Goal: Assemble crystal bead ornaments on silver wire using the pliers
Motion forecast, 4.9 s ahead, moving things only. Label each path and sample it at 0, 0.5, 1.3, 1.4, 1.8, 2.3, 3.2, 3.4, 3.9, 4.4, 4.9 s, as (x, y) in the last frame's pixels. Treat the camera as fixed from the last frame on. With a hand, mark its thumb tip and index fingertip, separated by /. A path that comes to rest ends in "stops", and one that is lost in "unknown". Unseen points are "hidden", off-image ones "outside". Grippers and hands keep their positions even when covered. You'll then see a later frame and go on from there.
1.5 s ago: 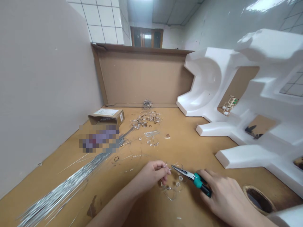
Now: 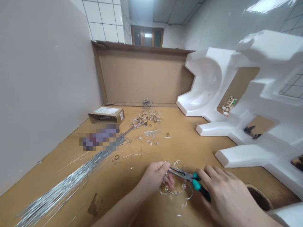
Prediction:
teal-handled needle-nose pliers: (193, 180) (194, 180) (196, 182) (196, 182) (196, 182) (192, 165) (204, 161) stops
silver wire ring ornament with crystal beads: (176, 182) (177, 183) (177, 187) (177, 187) (173, 182) (172, 176) (172, 169) stops
left hand: (173, 162)/(172, 175) (173, 161)/(172, 173) (174, 162)/(176, 171) (174, 162)/(177, 172) (171, 160)/(173, 170) (168, 157)/(174, 164) (166, 157)/(165, 160) stops
right hand: (205, 188)/(202, 183) (208, 186)/(203, 183) (208, 189)/(205, 189) (208, 189)/(206, 190) (210, 193)/(203, 187) (195, 169)/(195, 162) (178, 154)/(177, 158) stops

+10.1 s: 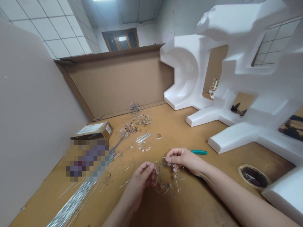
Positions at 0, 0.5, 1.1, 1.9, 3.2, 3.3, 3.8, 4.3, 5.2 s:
silver wire ring ornament with crystal beads: (167, 177) (166, 177) (162, 170) (162, 168) (159, 167) (159, 167) (159, 167) (156, 168) (159, 163)
left hand: (155, 164)/(156, 171) (155, 164)/(156, 171) (150, 161)/(150, 165) (151, 161)/(152, 161) (147, 160)/(147, 160) (147, 160)/(147, 160) (146, 160)/(146, 157) (147, 161)/(148, 156) (162, 179)/(151, 154)
right hand: (167, 160)/(168, 160) (167, 160)/(168, 160) (167, 155)/(164, 157) (168, 157)/(166, 154) (168, 151)/(165, 159) (168, 151)/(165, 159) (168, 152)/(165, 159) (167, 156)/(163, 144) (173, 163)/(163, 144)

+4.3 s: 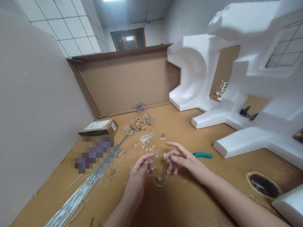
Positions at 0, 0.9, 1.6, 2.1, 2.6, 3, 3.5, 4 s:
silver wire ring ornament with crystal beads: (160, 168) (163, 162) stops
left hand: (151, 160)/(152, 155) (165, 179)/(155, 154) (162, 170)/(158, 155) (162, 171)/(157, 156) (162, 171)/(157, 156) (162, 170)/(157, 155) (161, 170)/(157, 155) (159, 172)/(158, 158)
right hand: (172, 156)/(168, 144) (178, 163)/(168, 144) (180, 162)/(167, 148) (179, 163)/(167, 149) (180, 164)/(167, 149) (181, 160)/(167, 149) (178, 160)/(167, 149) (171, 167)/(167, 148)

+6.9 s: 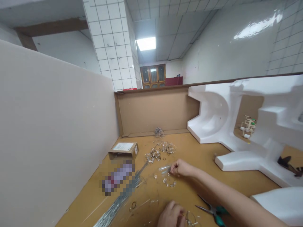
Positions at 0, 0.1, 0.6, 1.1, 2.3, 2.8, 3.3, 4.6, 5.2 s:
teal-handled needle-nose pliers: (215, 213) (215, 213) (215, 213) (215, 213) (215, 213) (220, 207) (225, 212) (222, 213) (229, 214)
short silver wire pin: hidden (173, 175) (179, 181) (189, 191) (192, 207) (192, 209) (195, 213) (196, 219) (200, 216)
small clear crystal bead: hidden hidden hidden (185, 190) (188, 202) (189, 203) (191, 207) (193, 216) (197, 214)
left hand: (178, 216)/(184, 214) (175, 207)/(181, 207) (181, 185)/(183, 191) (188, 188)/(185, 192) (192, 200)/(188, 204) (192, 202)/(188, 206) (192, 205)/(188, 209) (195, 213)/(191, 216) (198, 209)/(195, 216)
right hand: (172, 177)/(171, 173) (175, 181)/(174, 178) (188, 188)/(187, 190) (191, 194)/(192, 196) outside/(228, 207) outside/(222, 206) (234, 213)/(222, 199) (231, 203)/(221, 201) (258, 225)/(247, 221)

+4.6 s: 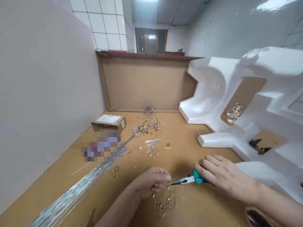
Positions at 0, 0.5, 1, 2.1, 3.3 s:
teal-handled needle-nose pliers: (195, 179) (200, 180) hidden (191, 185) (194, 176)
short silver wire pin: (171, 183) (175, 181) (171, 178) (167, 182) (168, 172)
left hand: (171, 179)/(167, 180) (174, 175)/(171, 180) (171, 172)/(161, 180) (171, 172)/(164, 182) (168, 170)/(161, 178)
right hand: (205, 172)/(196, 170) (222, 188)/(213, 185) unknown

